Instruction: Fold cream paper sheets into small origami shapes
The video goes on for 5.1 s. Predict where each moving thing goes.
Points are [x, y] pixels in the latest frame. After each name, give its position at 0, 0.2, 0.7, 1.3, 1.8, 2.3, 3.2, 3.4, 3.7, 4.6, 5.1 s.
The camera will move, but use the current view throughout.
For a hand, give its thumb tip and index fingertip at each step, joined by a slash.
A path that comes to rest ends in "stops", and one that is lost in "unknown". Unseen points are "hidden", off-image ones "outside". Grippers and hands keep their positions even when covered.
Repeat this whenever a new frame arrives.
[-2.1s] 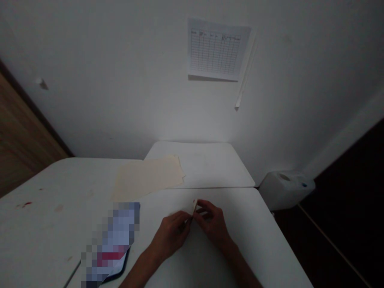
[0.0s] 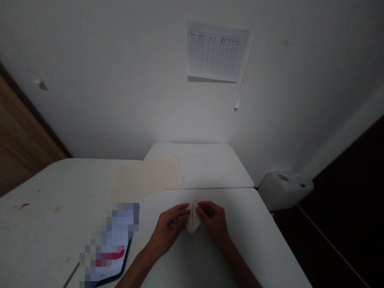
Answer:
small folded cream paper: [192, 218] [191, 222] [190, 227] [190, 229] [193, 226] [194, 228] [195, 227] [195, 228] [196, 227] [192, 225] [190, 225]
left hand: [186, 217]/[191, 213] [186, 212]/[189, 209] [189, 213]/[188, 211] [190, 214]/[189, 213] [189, 218]/[194, 218] [189, 223]/[198, 219] [187, 223]/[195, 223] [191, 227]/[197, 227] [190, 237]/[201, 233] [191, 254]/[200, 243] [189, 255]/[198, 249]
right hand: [197, 208]/[197, 206] [195, 211]/[196, 207] [193, 215]/[193, 211] [192, 217]/[193, 212] [196, 215]/[195, 210] [196, 217]/[192, 212] [203, 226]/[201, 227] [202, 225]/[199, 229] [202, 226]/[199, 228] [201, 230]/[192, 227] [195, 233]/[191, 230]

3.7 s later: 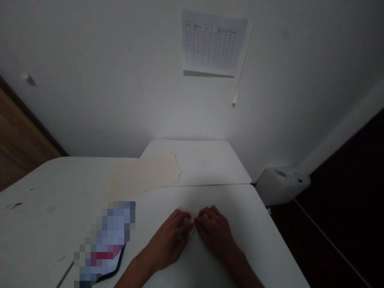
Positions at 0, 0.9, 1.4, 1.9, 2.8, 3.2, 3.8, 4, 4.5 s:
small folded cream paper: [192, 224] [188, 222] [186, 222] [184, 221] [189, 223] [185, 225] [188, 225] stops
left hand: [186, 234]/[196, 229] [187, 250]/[196, 240] [185, 252]/[193, 245] [181, 243]/[191, 235] [179, 235]/[193, 220] [175, 242]/[182, 225] [172, 254]/[191, 235] [173, 254]/[191, 236] [188, 232]/[188, 240]
right hand: [198, 222]/[195, 225] [197, 226]/[187, 224] [191, 230]/[186, 227] [188, 240]/[186, 224] [187, 237]/[185, 214] [189, 241]/[187, 214] [187, 240]/[187, 214] [187, 241]/[187, 216] [198, 232]/[193, 232]

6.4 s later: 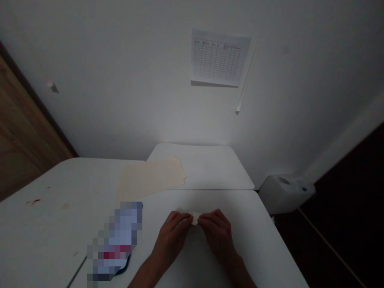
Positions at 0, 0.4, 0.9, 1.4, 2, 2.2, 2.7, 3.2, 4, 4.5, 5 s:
small folded cream paper: [195, 218] [193, 219] [194, 215] [193, 216] [193, 218] [193, 218] [193, 224] stops
left hand: [188, 225]/[194, 220] [188, 228]/[195, 225] [183, 222]/[188, 219] [186, 220]/[187, 217] [178, 226]/[185, 208] [177, 228]/[185, 210] [184, 223]/[189, 217] [185, 225]/[191, 215] [183, 232]/[193, 227] [191, 236]/[196, 229] [189, 231]/[193, 220]
right hand: [201, 222]/[197, 222] [201, 224]/[195, 224] [209, 218]/[204, 216] [207, 221]/[203, 216] [212, 216]/[205, 213] [211, 216]/[205, 214] [206, 220]/[202, 214] [209, 222]/[201, 218] [206, 224]/[198, 225] [205, 228]/[201, 223] [204, 224]/[203, 215]

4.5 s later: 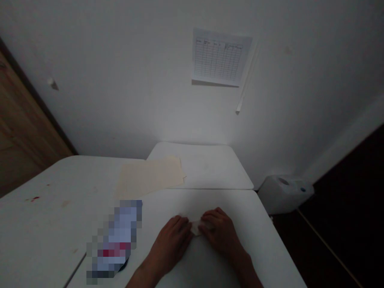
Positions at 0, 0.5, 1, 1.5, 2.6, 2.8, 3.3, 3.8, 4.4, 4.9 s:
left hand: [190, 235]/[195, 228] [188, 230]/[192, 219] [189, 225]/[191, 224] [189, 223]/[192, 224] [189, 230]/[194, 223] [189, 228]/[193, 224] [188, 221]/[189, 222] [191, 225]/[195, 227] [189, 223]/[190, 231] [188, 224]/[190, 230]
right hand: [204, 227]/[200, 222] [203, 223]/[202, 214] [201, 222]/[199, 219] [201, 222]/[199, 221] [198, 225]/[197, 223] [198, 225]/[197, 224] [202, 221]/[199, 219] [198, 227]/[197, 231] [197, 231]/[195, 231] [196, 233]/[195, 233]

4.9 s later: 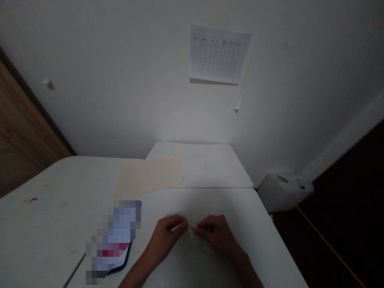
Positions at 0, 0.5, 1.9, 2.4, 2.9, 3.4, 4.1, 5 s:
small folded cream paper: [193, 233] [193, 236] [191, 229] [194, 224] stops
left hand: [188, 223]/[189, 229] [189, 224]/[191, 232] [184, 220]/[181, 232] [184, 217]/[185, 220] [184, 217]/[186, 217] [181, 219]/[184, 220] [189, 232]/[196, 230] [188, 230]/[195, 226]
right hand: [196, 232]/[195, 232] [195, 230]/[195, 232] [203, 222]/[203, 227] [206, 215]/[206, 220] [205, 214]/[205, 218] [206, 214]/[206, 218] [207, 213]/[205, 217] [203, 223]/[194, 216]

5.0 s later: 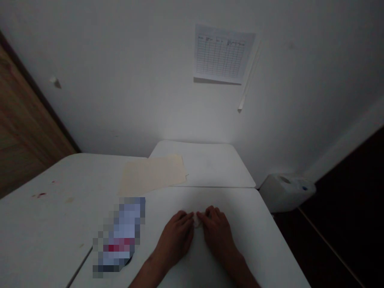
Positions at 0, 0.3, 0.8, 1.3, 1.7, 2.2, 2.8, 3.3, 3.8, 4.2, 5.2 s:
small folded cream paper: [197, 220] [200, 220] [204, 220] [207, 220] [208, 220] [204, 219] [195, 221] [190, 221] [186, 223] [187, 222] [193, 219]
left hand: [191, 228]/[198, 224] [191, 226]/[197, 226] [200, 219]/[202, 222] [195, 222]/[206, 217] [196, 221]/[205, 217] [199, 218]/[204, 220] [184, 223]/[186, 218] [183, 224]/[186, 216] [172, 242]/[175, 230] [174, 234]/[180, 232] [186, 228]/[192, 220]
right hand: [206, 221]/[196, 214] [214, 221]/[206, 213] [214, 221]/[208, 213] [220, 226]/[213, 218] [224, 231]/[219, 227] [210, 219]/[201, 214] [209, 219]/[202, 216] [197, 223]/[185, 214] [198, 224]/[186, 214] [198, 221]/[193, 220] [204, 232]/[193, 227]

